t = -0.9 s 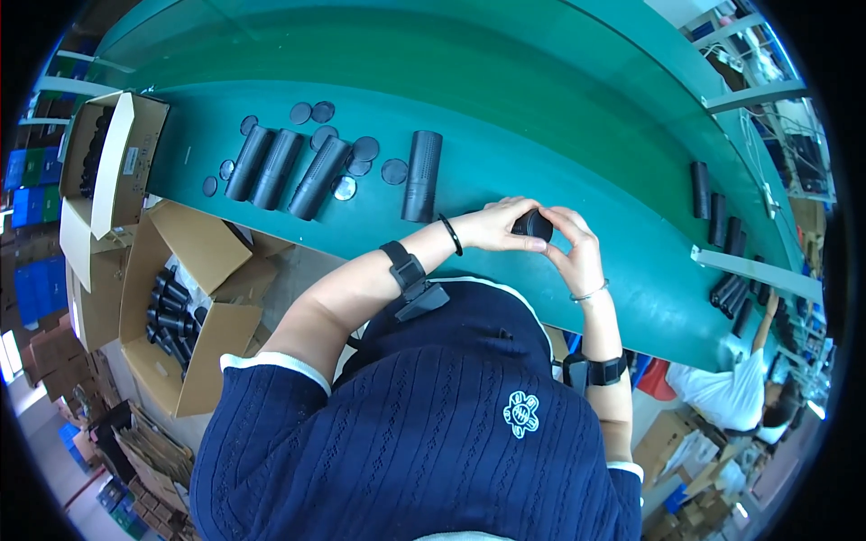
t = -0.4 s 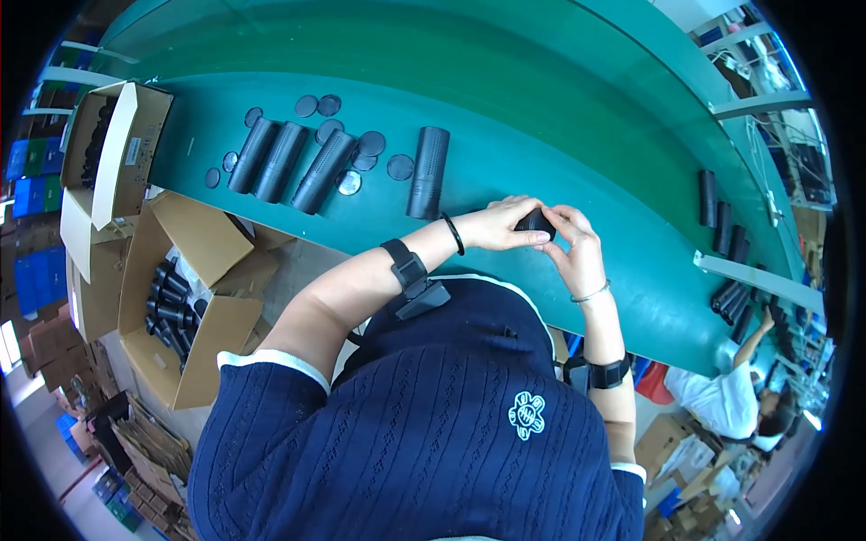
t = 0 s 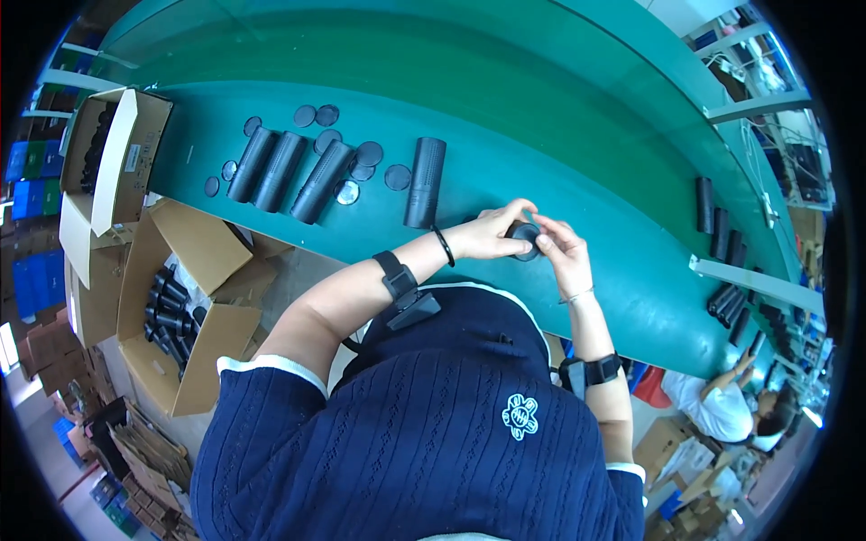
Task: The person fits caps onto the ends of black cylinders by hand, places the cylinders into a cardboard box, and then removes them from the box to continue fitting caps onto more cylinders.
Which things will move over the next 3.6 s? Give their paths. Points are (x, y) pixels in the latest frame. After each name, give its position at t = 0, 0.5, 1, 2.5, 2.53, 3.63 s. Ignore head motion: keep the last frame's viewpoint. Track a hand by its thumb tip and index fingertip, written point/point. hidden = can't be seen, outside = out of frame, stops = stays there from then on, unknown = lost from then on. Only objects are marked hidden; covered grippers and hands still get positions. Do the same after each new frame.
black cylinder with cap: (521, 239) (509, 224) (638, 170) (690, 194) stops
black cylinder with cap: (425, 181) (425, 181) (433, 185) (505, 205) (505, 206) (520, 211)
left hand: (530, 247)/(536, 213) (518, 235)/(526, 192) (451, 175)/(421, 131) (519, 228)/(521, 191) (514, 229)/(519, 190) (469, 174)/(490, 164)
right hand: (532, 245)/(536, 218) (522, 223)/(517, 202) (622, 183)/(638, 183) (521, 199)/(527, 194) (522, 201)/(526, 196) (536, 236)/(552, 194)

